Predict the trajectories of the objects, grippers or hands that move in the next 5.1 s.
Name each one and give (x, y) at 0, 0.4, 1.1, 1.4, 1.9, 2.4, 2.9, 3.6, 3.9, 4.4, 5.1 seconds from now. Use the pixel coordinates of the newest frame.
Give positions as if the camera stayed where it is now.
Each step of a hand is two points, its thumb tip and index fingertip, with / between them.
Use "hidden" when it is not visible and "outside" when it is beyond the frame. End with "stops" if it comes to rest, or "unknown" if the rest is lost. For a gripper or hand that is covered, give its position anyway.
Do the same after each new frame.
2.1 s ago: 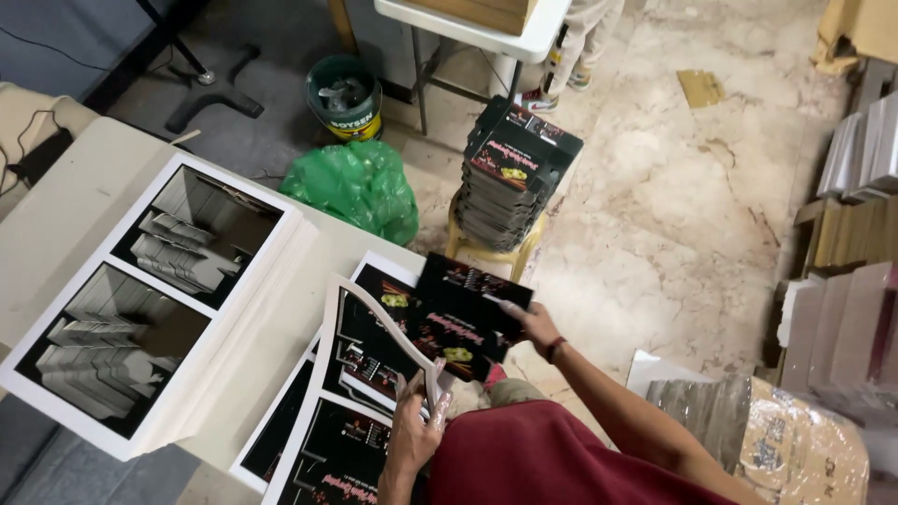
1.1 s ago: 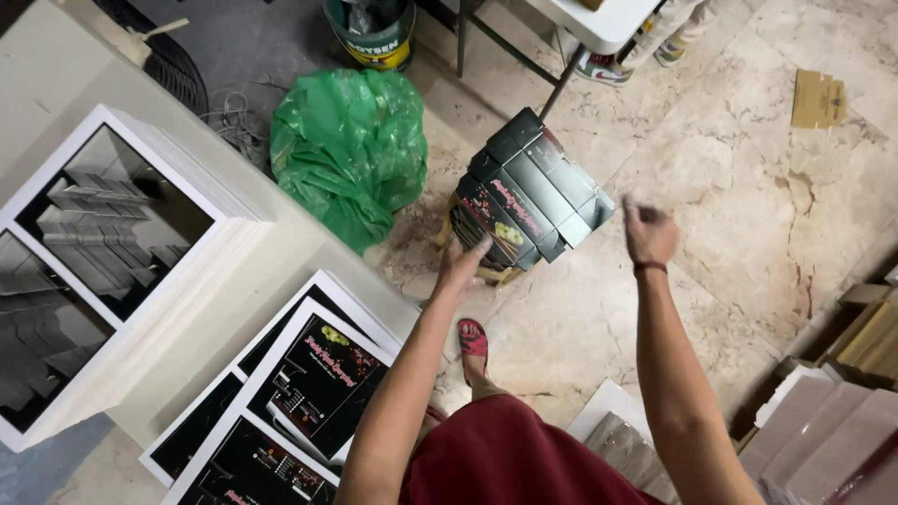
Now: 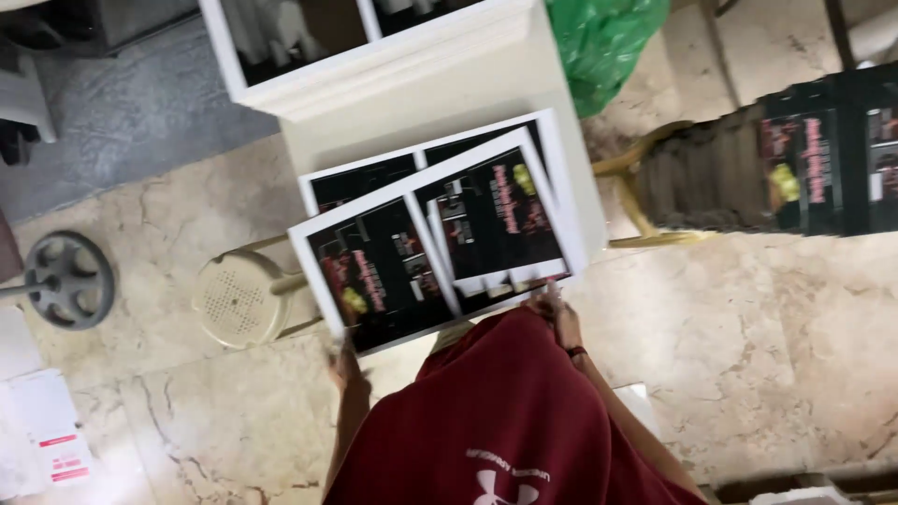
white-bordered die-cut sheet frames: (435, 241) (426, 254) (434, 233) (442, 241) (441, 241) (426, 234) (440, 239) (436, 250) (451, 239) (454, 238) (440, 248)
black die-cut box blanks: (376, 274) (375, 274) (384, 250) (401, 255) (410, 256) (401, 253) (414, 254) (413, 258) (406, 260) (406, 250) (413, 254)
left hand: (349, 331)/(325, 346) (331, 343)/(319, 324) (436, 293)/(399, 243) (408, 311)/(433, 263) (410, 312)/(442, 262) (412, 313)/(441, 263) (388, 314)/(437, 301) (368, 283)/(369, 252) (354, 322)/(314, 299) (374, 296)/(334, 293) (352, 291)/(328, 280)
right hand: (546, 289)/(540, 291) (460, 304)/(459, 302) (474, 300)/(473, 303) (444, 302)/(441, 318) (414, 315)/(419, 326) (399, 314)/(395, 325) (412, 315)/(413, 315) (422, 338)/(437, 350) (579, 231)/(618, 220) (586, 220)/(602, 206) (581, 221)/(607, 222)

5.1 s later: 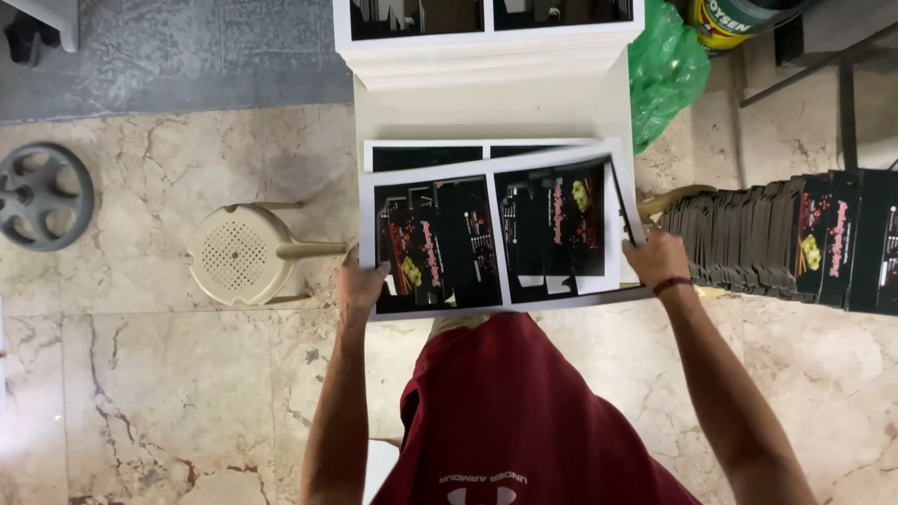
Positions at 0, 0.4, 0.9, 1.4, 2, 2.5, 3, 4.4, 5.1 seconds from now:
white-bordered die-cut sheet frames: (498, 234) (492, 128) outside outside outside stops
black die-cut box blanks: (435, 245) (451, 270) (451, 270) (451, 270) (447, 269) (451, 274) (508, 234) (806, 230) (850, 248)
white-bordered sheets with two black box prints: (477, 151) (477, 151) (477, 151) (477, 151) (477, 151) (477, 151) (477, 151) (477, 151) (510, 199)
left hand: (387, 262)/(362, 246) (359, 169)/(324, 156) outside (373, 65)/(375, 33) (401, 244)/(354, 230) (409, 267)/(402, 251) (467, 232)/(462, 218) (757, 188)/(769, 179) (379, 247)/(367, 243)
right hand: (617, 245)/(639, 252) (654, 157)/(676, 147) outside (600, 62)/(603, 49) (504, 255)/(514, 223) (498, 261)/(505, 245) (580, 268)/(587, 254) (888, 260)/(874, 267) (611, 270)/(620, 269)

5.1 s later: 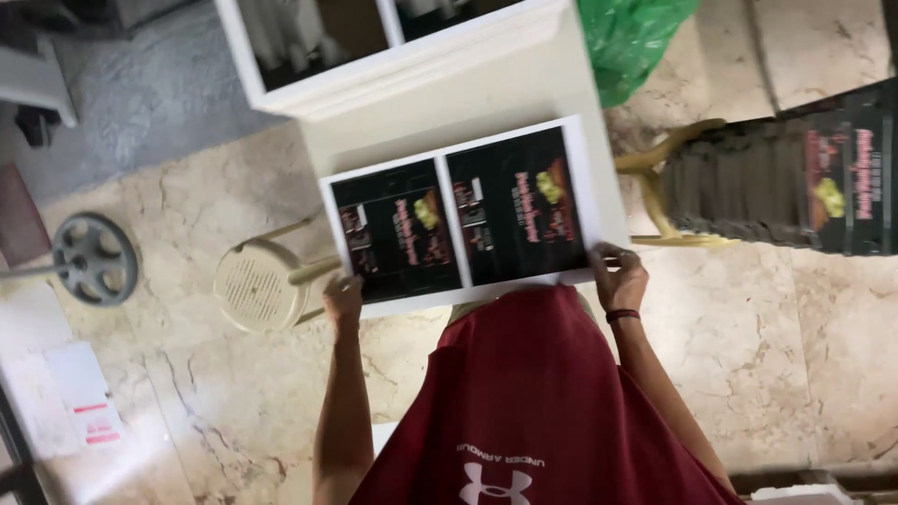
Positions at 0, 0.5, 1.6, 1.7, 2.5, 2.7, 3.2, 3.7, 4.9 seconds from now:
white-bordered sheets with two black box prints: (453, 220) (450, 223) (445, 224) (443, 226) (455, 226) (453, 220) (443, 253) stops
left hand: (359, 273)/(349, 271) (361, 292)/(349, 284) (330, 288)/(331, 281) (342, 291)/(333, 285) (351, 310)/(343, 296) (348, 352)/(322, 312) (343, 332)/(324, 317) (350, 338)/(344, 322) (554, 256)/(529, 208)
right hand: (592, 252)/(602, 248) (598, 235)/(613, 237) (594, 236)/(605, 238) (590, 234)/(600, 234) (576, 297)/(556, 314) (603, 275)/(551, 298) (553, 287)/(547, 317) (563, 292)/(568, 288) (550, 268)/(568, 292)

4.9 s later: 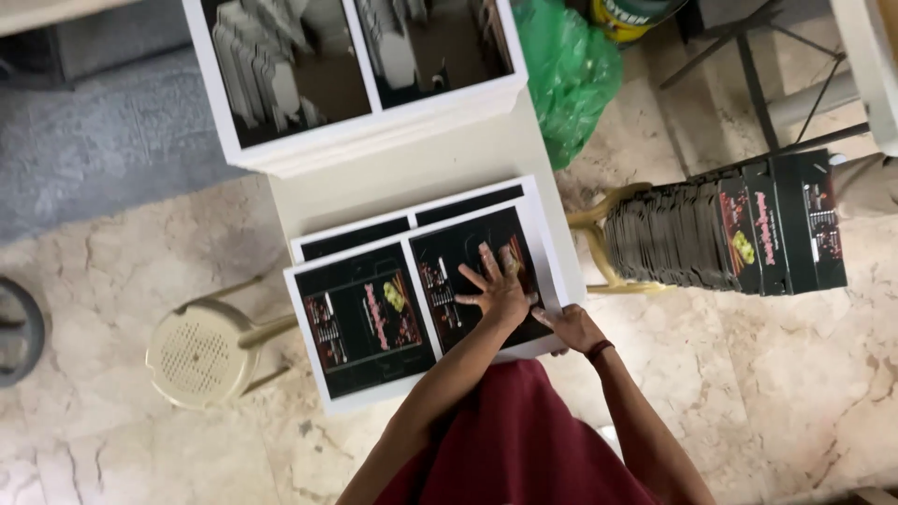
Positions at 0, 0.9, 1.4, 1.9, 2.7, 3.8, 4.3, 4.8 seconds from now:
white-bordered sheets with two black box prints: (421, 299) (423, 286) (418, 292) (417, 289) (438, 297) stops
left hand: (527, 299)/(502, 254) (512, 300)/(511, 243) (510, 303)/(508, 258) (516, 304)/(515, 251) (459, 345)/(488, 323) (476, 353)/(512, 311) (493, 341)/(521, 298) (525, 331)/(533, 279)
right hand: (527, 309)/(543, 332) (517, 298)/(551, 286) (492, 246)/(520, 247) (512, 256)/(540, 260) (474, 341)/(473, 335) (497, 347)/(488, 362) (513, 338)/(499, 350) (514, 328)/(503, 345)

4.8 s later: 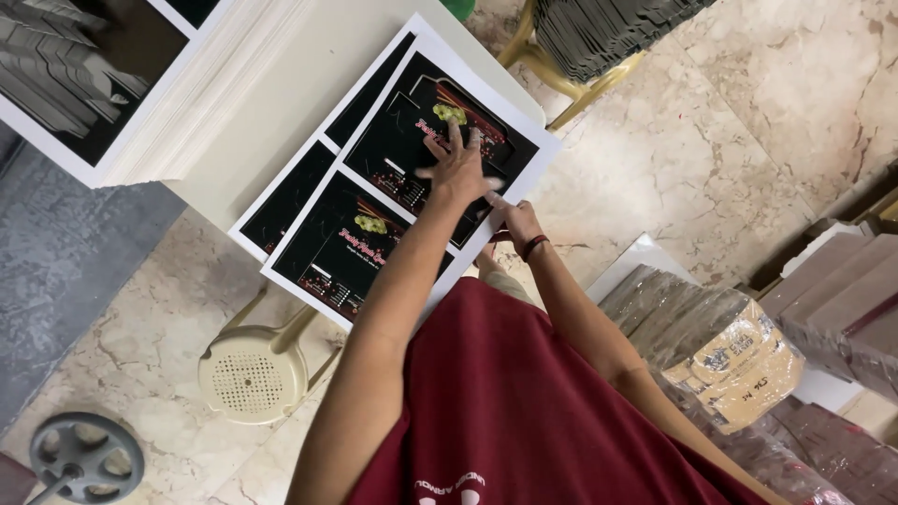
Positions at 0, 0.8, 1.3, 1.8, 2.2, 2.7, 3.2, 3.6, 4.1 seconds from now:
left hand: (496, 187)/(477, 131) (478, 182)/(481, 128) (482, 177)/(481, 124) (485, 180)/(479, 125) (481, 179)/(480, 126) (420, 162)/(415, 130) (310, 228)/(294, 206) (315, 254)/(293, 220) (405, 315)/(383, 246)
right hand: (486, 191)/(487, 214) (483, 184)/(491, 203) (483, 185)/(494, 199) (481, 187)/(494, 202) (473, 186)/(487, 203) (520, 184)/(524, 188) (431, 266)/(448, 261) (416, 315)/(421, 317) (393, 330)/(413, 336)

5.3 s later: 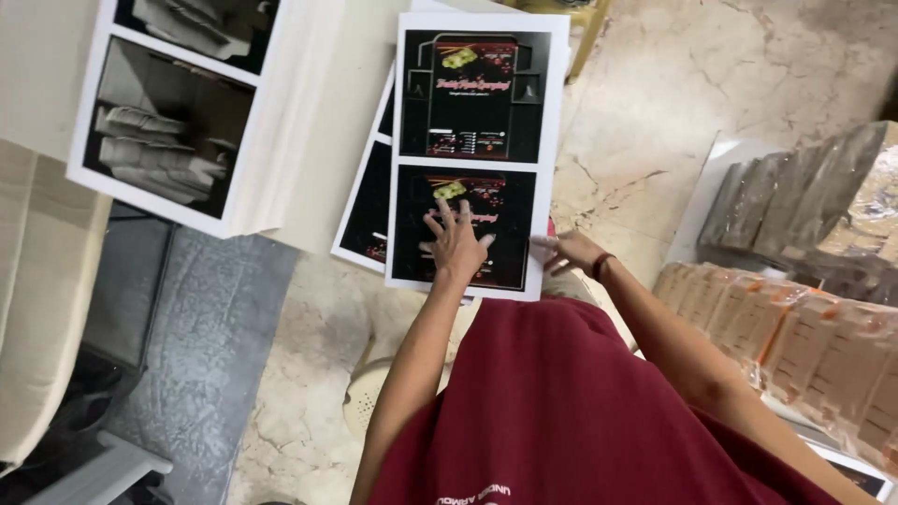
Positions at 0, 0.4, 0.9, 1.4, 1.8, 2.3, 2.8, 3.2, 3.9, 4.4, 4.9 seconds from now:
white-bordered sheets with two black box prints: (469, 164) (460, 168) (464, 174) (462, 171) (463, 174) (462, 173) (460, 175) (464, 169) (485, 182) (516, 187) (450, 193)
left hand: (492, 238)/(463, 201) (515, 220)/(458, 183) (512, 223)/(466, 183) (513, 223)/(464, 176) (496, 218)/(496, 186) (499, 236)/(511, 201) (489, 239)/(507, 198) (488, 242)/(499, 222) (425, 128)/(392, 125) (455, 144)/(448, 137) (478, 280)/(475, 269)
right hand: (530, 237)/(537, 248) (522, 219)/(527, 225) (520, 224)/(527, 227) (505, 229)/(514, 244) (515, 230)/(533, 235) (511, 230)/(521, 236) (499, 226)/(522, 234) (511, 220)/(526, 233) (535, 167)/(546, 173) (576, 170)/(576, 169) (401, 158)/(392, 120)

